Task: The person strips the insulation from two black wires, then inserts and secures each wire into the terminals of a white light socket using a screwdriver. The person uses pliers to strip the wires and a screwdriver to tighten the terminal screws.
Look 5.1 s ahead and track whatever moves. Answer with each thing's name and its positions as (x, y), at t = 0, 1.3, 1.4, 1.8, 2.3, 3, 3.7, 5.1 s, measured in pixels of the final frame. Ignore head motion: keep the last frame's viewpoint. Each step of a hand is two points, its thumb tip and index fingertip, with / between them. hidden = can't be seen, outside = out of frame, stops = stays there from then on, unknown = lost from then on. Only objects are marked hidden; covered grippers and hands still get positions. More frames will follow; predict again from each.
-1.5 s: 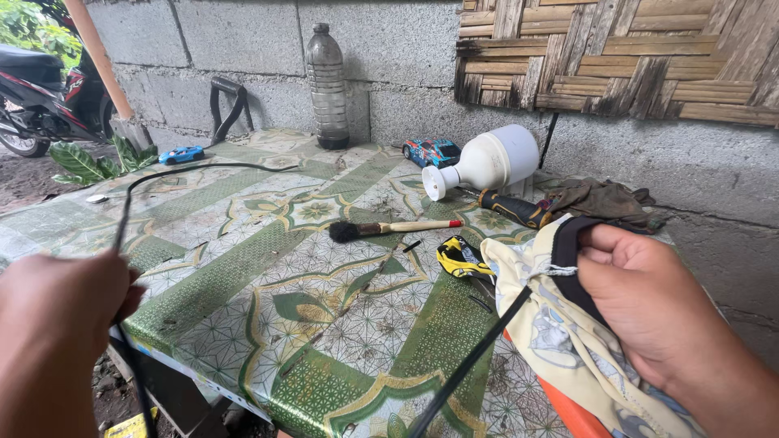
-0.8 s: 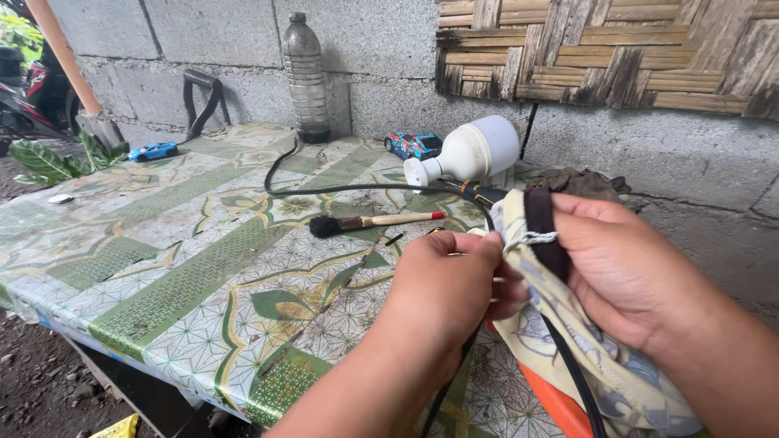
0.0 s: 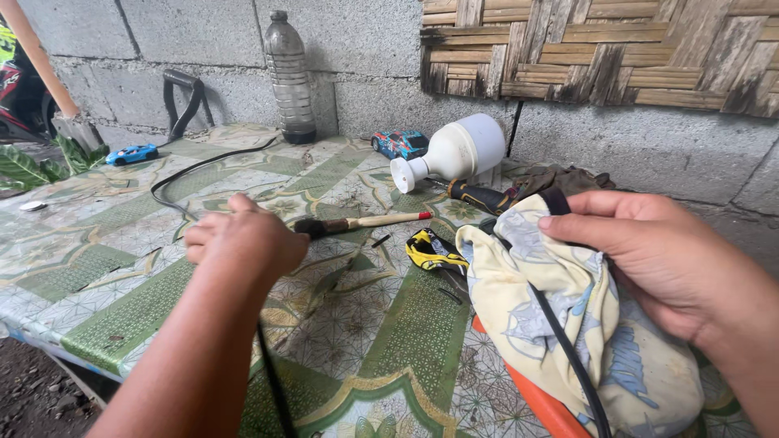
black electrical cord: (263, 341) (268, 334) (336, 345) (482, 329) (417, 292) (467, 321) (448, 326) (437, 326)
cream patterned cloth: (572, 310) (581, 338) stops
left hand: (300, 243)/(234, 211) (361, 200)/(345, 232) (441, 246)/(436, 252) outside (444, 171)/(443, 190) (520, 200)/(521, 227) (525, 216)/(526, 219) (516, 209)/(524, 219)
right hand: (554, 223)/(538, 220) (433, 155)/(430, 171) (429, 161)/(423, 191) (482, 144)/(460, 157) (402, 328)/(386, 354) (553, 194)/(541, 201) (549, 208)/(529, 215) (555, 199)/(543, 209)

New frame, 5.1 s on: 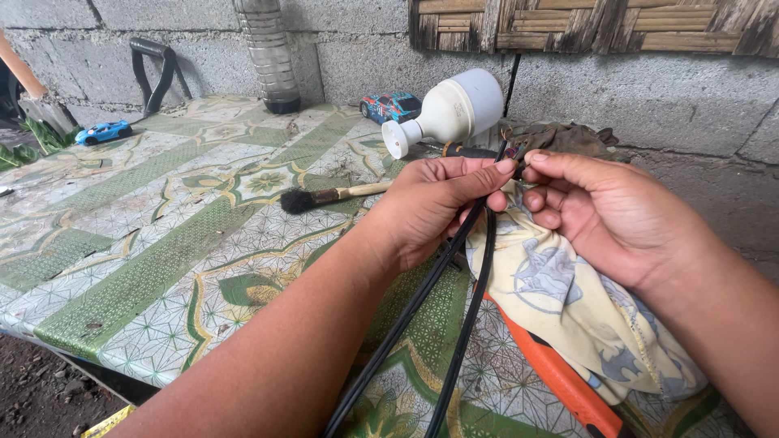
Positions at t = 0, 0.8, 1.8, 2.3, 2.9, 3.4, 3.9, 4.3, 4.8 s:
left hand: (501, 168)/(510, 179) (508, 191)/(512, 198) (506, 199)/(506, 211) (502, 188)/(504, 202) (492, 175)/(489, 191) (499, 178)/(495, 192) (492, 175)/(488, 192) (500, 185)/(499, 192) (506, 196)/(501, 198)
right hand: (544, 156)/(530, 168) (538, 158)/(516, 165) (571, 145)/(560, 150) (542, 167)/(526, 171) (533, 171)/(518, 175) (555, 152)/(538, 160) (535, 167)/(518, 171) (534, 171)/(526, 184) (541, 182)/(534, 196)

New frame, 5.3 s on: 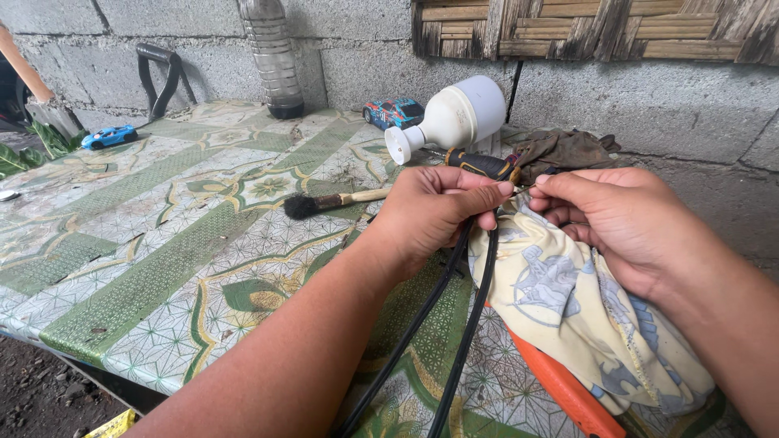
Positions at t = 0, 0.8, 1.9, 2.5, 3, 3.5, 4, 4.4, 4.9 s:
black electrical cord: (428, 303) (414, 304) (414, 304) (415, 301) (411, 302) stops
right hand: (547, 182)/(536, 197) (534, 179)/(524, 189) (552, 154)/(535, 167) (541, 178)/(526, 179) (549, 165)/(535, 170) (544, 170)/(531, 173) (543, 179)/(530, 181) (542, 173)/(527, 177) (542, 171)/(527, 179)

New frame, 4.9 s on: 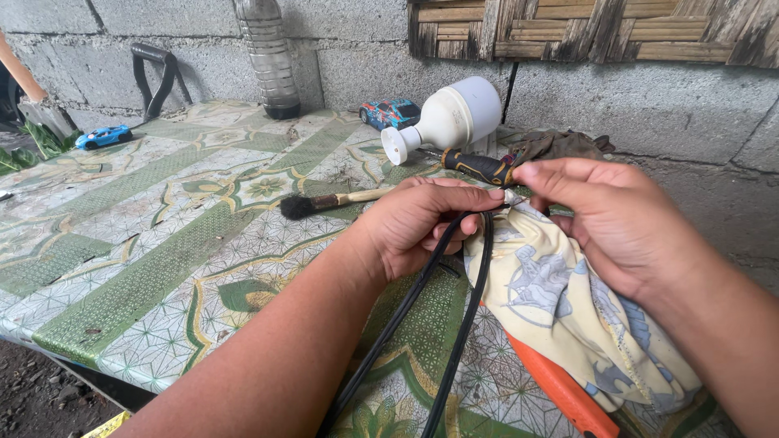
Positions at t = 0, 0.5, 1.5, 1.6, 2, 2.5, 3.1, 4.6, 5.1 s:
black electrical cord: (405, 304) (405, 302) (404, 302) (405, 302) (404, 302) (404, 303) (399, 302) (401, 287) (399, 285)
cream patterned cloth: (572, 310) (572, 310) (572, 310) (572, 310) (572, 310) (572, 310) (572, 310) (632, 131) (620, 208)
yellow and black fabric piece: hidden hidden hidden hidden hidden hidden hidden (513, 189) (511, 220)
left hand: (490, 194)/(491, 201) (490, 190)/(486, 202) (486, 187)/(483, 200) (486, 187)/(481, 199) (486, 188)/(479, 198) (486, 187)/(477, 198) (476, 182)/(476, 191) (444, 175)/(432, 188) (437, 177)/(425, 192)
right hand: (538, 171)/(524, 179) (539, 180)/(526, 166) (538, 174)/(519, 177) (531, 186)/(516, 188) (532, 183)/(520, 183) (538, 179)/(528, 179) (524, 183)/(521, 177) (634, 85)/(643, 55) (603, 180)/(608, 141)

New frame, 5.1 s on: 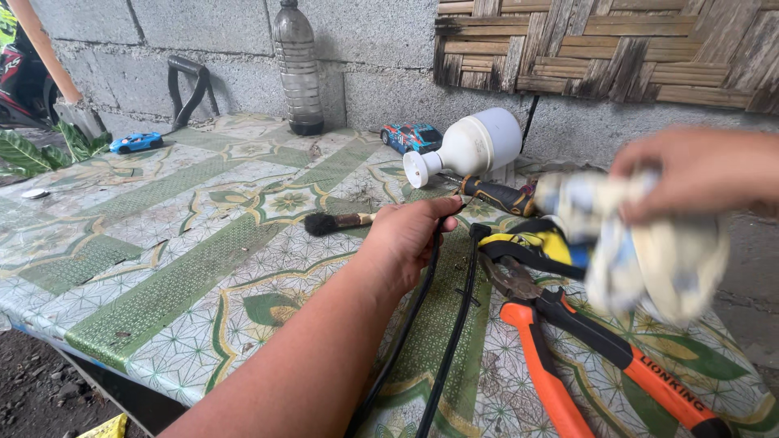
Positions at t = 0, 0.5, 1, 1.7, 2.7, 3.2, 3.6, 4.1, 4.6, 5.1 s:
black electrical cord: (417, 304) (420, 306) (429, 303) (439, 308) (433, 309) stops
cream patterned cloth: (639, 243) (621, 289) (686, 274) stops
yellow and black fabric piece: (529, 247) (519, 233) (553, 261) stops
left hand: (459, 201)/(447, 215) (466, 201)/(450, 220) (485, 204)/(484, 211) (494, 219)/(489, 232) (496, 216)/(499, 232) (492, 217)/(497, 230) (496, 217)/(499, 230) (488, 214)/(487, 226) stops
right hand: (620, 212)/(624, 175) (540, 229)/(539, 220) (545, 211)/(547, 215) (528, 201)/(517, 202) (521, 208)/(516, 205) (532, 201)/(527, 195) (527, 208)/(522, 204) (539, 193)/(518, 208) (537, 202)/(524, 206) (531, 205)/(521, 209)

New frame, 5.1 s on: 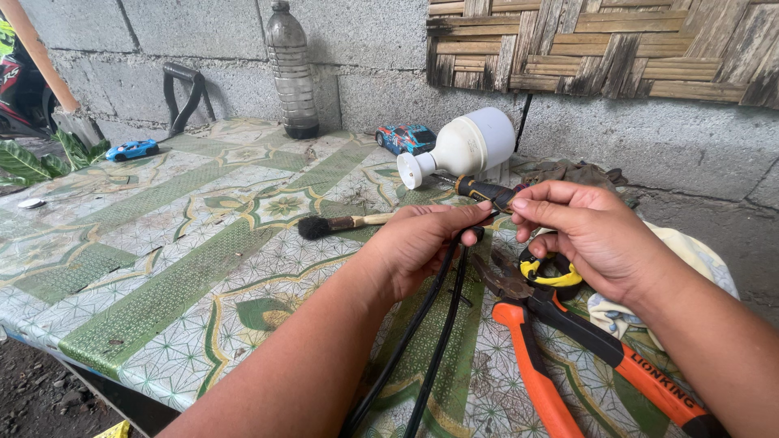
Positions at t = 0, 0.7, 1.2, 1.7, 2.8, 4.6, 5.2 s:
black electrical cord: (422, 310) (393, 299) (396, 287) (376, 292) (426, 300) stops
white light bulb with socket: (464, 146) (458, 146) (462, 121) (565, 204) (534, 181) stops
left hand: (483, 209)/(482, 220) (382, 187)/(387, 195) (397, 184)/(394, 188) (405, 182)/(396, 188) (502, 198)/(462, 187) (501, 198)/(459, 192) (501, 200)/(459, 196)
right hand: (525, 202)/(514, 206) (433, 185)/(415, 142) (427, 154)/(423, 113) (484, 124)/(529, 84) (495, 196)/(546, 152) stops

